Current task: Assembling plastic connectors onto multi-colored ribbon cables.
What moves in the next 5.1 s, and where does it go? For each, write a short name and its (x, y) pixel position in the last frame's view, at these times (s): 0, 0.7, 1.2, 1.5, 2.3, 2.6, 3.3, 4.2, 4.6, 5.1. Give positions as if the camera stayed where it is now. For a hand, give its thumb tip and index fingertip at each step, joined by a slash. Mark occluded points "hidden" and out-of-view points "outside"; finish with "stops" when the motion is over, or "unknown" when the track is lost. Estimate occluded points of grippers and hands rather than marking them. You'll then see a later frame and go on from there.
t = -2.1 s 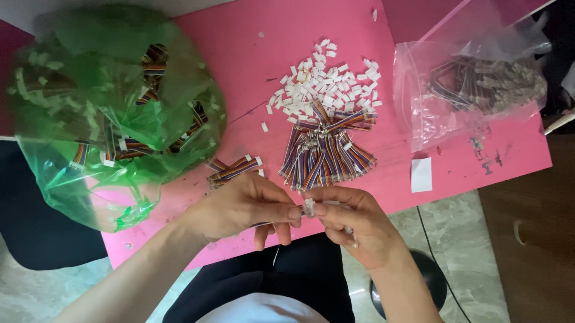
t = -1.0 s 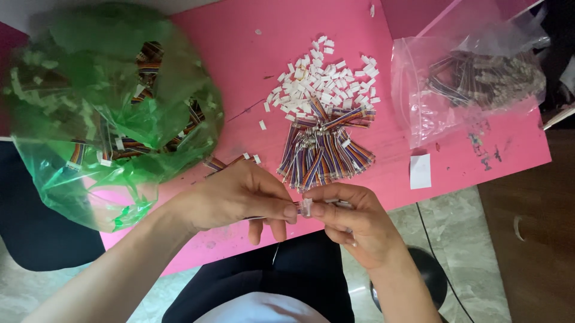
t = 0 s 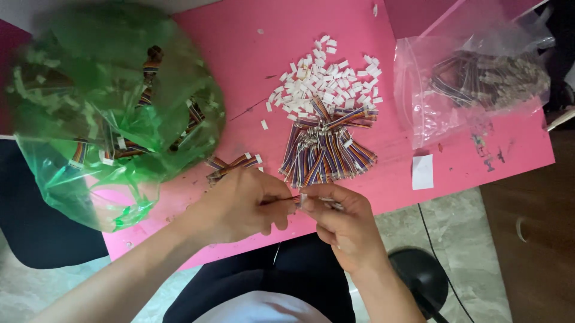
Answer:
multi-colored ribbon cable: (274, 203) (272, 198) (270, 196) (278, 191) (238, 196) hidden hidden hidden hidden hidden
multi-colored ribbon cable: hidden hidden hidden hidden hidden hidden (330, 177) (299, 220) (292, 219) (293, 212)
white plastic connector: (303, 201) (298, 199) (296, 195) (305, 189) (258, 194) hidden hidden hidden hidden hidden
handful of white connectors: (334, 205) (328, 205) (323, 205) (332, 199) hidden hidden (337, 226) hidden hidden (358, 231)
left hand: (288, 208)/(285, 212) (290, 206)/(287, 217) (282, 206)/(273, 208) (285, 195)/(283, 183) (260, 186)/(255, 177) (260, 182)/(257, 173) (314, 183)/(325, 183) (317, 206)/(322, 212) (315, 201)/(323, 211) (308, 206)/(318, 211)
right hand: (308, 205)/(305, 194) (302, 204)/(298, 195) (296, 203)/(294, 194) (310, 197)/(307, 186) (338, 182)/(336, 181) (340, 169)/(345, 172) (330, 198)/(319, 203) (326, 188)/(319, 189) (329, 187)/(319, 187) (334, 199)/(321, 188)

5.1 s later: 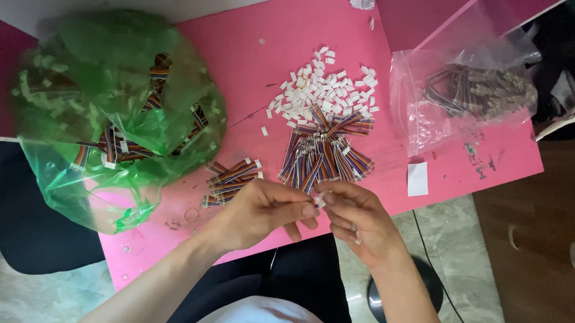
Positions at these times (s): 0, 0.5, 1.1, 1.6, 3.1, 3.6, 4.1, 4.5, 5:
multi-colored ribbon cable: (292, 214) (298, 214) (286, 219) (284, 214) (277, 197) (267, 206) hidden hidden hidden
multi-colored ribbon cable: hidden hidden hidden hidden hidden hidden hidden (340, 147) (324, 177)
white plastic connector: (320, 201) (327, 216) (320, 206) (317, 204) (302, 198) (290, 205) hidden hidden hidden
handful of white connectors: (355, 231) (347, 232) (358, 226) (355, 225) (331, 207) (320, 208) (350, 203) (376, 199) hidden
left hand: (307, 207)/(316, 213) (313, 218)/(320, 227) (306, 213)/(308, 223) (305, 211)/(305, 221) (284, 203)/(284, 208) (280, 212)/(278, 219) (340, 130)/(330, 122) (323, 156)/(337, 144) (330, 178)/(339, 179)
right hand: (331, 201)/(319, 191) (327, 202)/(316, 198) (333, 208)/(319, 198) (329, 207)/(318, 197) (305, 201)/(303, 195) (295, 209)/(292, 203) (326, 177)/(315, 180) (370, 164)/(348, 164) (327, 197)/(321, 205)

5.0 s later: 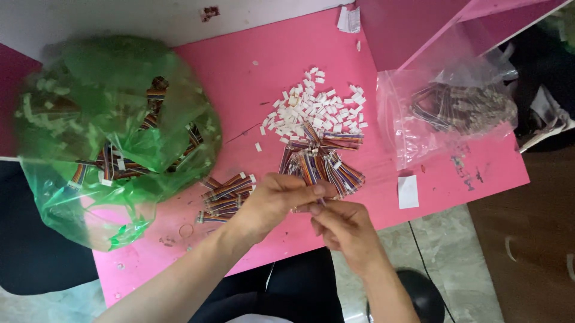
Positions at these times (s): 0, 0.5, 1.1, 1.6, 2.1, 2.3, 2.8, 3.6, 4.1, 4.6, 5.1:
multi-colored ribbon cable: (314, 190) (290, 213) (287, 201) (280, 222) (271, 231) (265, 227) (264, 225) (262, 225) (264, 224) stops
white plastic connector: hidden hidden (308, 181) (309, 210) (305, 219) stops
handful of white connectors: hidden hidden (335, 217) (330, 237) (341, 238) (342, 239) (341, 219) (343, 231) (343, 228) (337, 215) (334, 215)
left hand: (319, 191)/(328, 192) (307, 195)/(314, 205) (297, 191)/(306, 200) (298, 219)/(307, 222) (293, 222)/(296, 229) (290, 224)/(293, 232) (290, 223)/(291, 230) (290, 224)/(290, 234) (290, 222)/(290, 233) (293, 224)/(292, 232) (292, 222)/(287, 232)
right hand: (318, 210)/(313, 218) (323, 209)/(311, 199) (330, 183)/(310, 181) (317, 200)/(310, 199) (314, 226)/(302, 212) (317, 221)/(304, 208) (317, 217)/(305, 206) (318, 221)/(309, 211) (316, 219)/(306, 208) stops

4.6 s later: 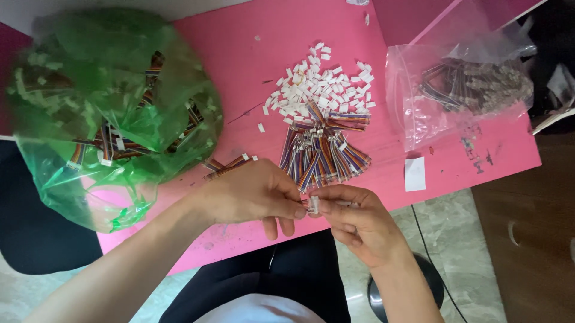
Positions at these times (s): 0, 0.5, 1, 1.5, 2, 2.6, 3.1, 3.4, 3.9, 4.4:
multi-colored ribbon cable: (277, 211) (273, 214) (270, 215) (278, 202) (276, 204) (275, 196) (283, 188) (283, 191) (279, 191) (276, 195)
white plastic connector: (314, 205) (311, 206) (311, 207) (307, 201) (304, 201) (301, 196) (306, 190) (305, 193) (301, 192) (295, 197)
handful of white connectors: (347, 205) (344, 205) (345, 206) (339, 206) (335, 207) (330, 206) hidden hidden hidden hidden
left hand: (301, 214)/(299, 221) (300, 211)/(294, 222) (299, 213)/(293, 224) (297, 205)/(296, 216) (293, 203)/(298, 215) (287, 206)/(283, 208) (289, 200)/(290, 188) (290, 197)/(287, 185) (290, 203)/(293, 193) (279, 206)/(285, 192)
right hand: (324, 209)/(314, 197) (321, 207)/(312, 198) (319, 209)/(312, 201) (309, 207)/(307, 197) (311, 205)/(307, 195) (302, 205)/(300, 196) (313, 196)/(310, 188) (311, 199)/(306, 191) (309, 197)/(303, 189) (303, 199)/(299, 193)

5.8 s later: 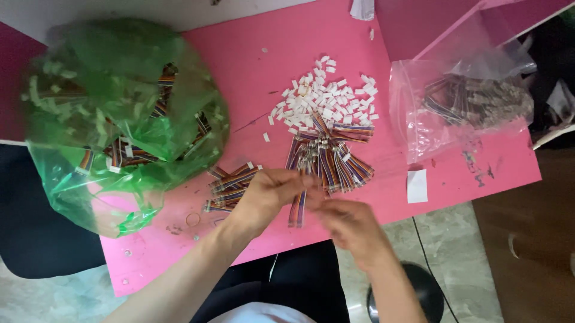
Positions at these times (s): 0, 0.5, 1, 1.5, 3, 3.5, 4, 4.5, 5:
multi-colored ribbon cable: (298, 202) (291, 208) (278, 218) (279, 218) (282, 214) (280, 205) (279, 201) stops
handful of white connectors: hidden (325, 212) (325, 212) (328, 219) (344, 208) (342, 207) (337, 205) stops
left hand: (305, 177)/(316, 180) (302, 202)/(312, 207) (291, 216)/(299, 224) (292, 215)/(301, 222) (296, 215)/(297, 223) (293, 211)/(293, 218) (292, 204)/(286, 213) (291, 208)/(292, 217) (290, 210)/(296, 207)
right hand: (313, 218)/(307, 218) (332, 187)/(313, 183) (320, 200)/(307, 184) (319, 191)/(308, 196) (322, 215)/(315, 202) (315, 214)/(311, 202) (307, 205)/(306, 194) (306, 209)/(304, 200) (309, 209)/(307, 199)

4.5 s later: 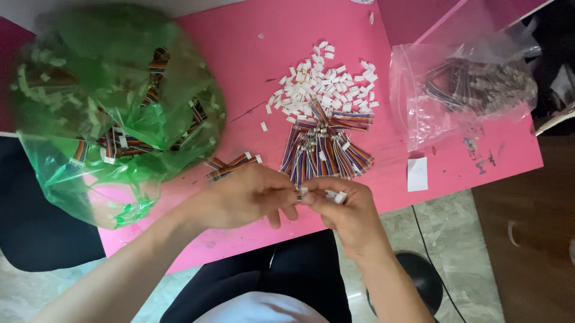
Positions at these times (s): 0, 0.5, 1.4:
multi-colored ribbon cable: (279, 193) (276, 195) (252, 181)
white plastic connector: (304, 192) (305, 192) (274, 175)
handful of white connectors: (336, 196) (338, 196) (349, 197)
left hand: (292, 200)/(293, 209) (291, 201)/(298, 198) (267, 180)/(268, 176)
right hand: (307, 201)/(305, 192) (310, 200)/(308, 191) (337, 186)/(331, 184)

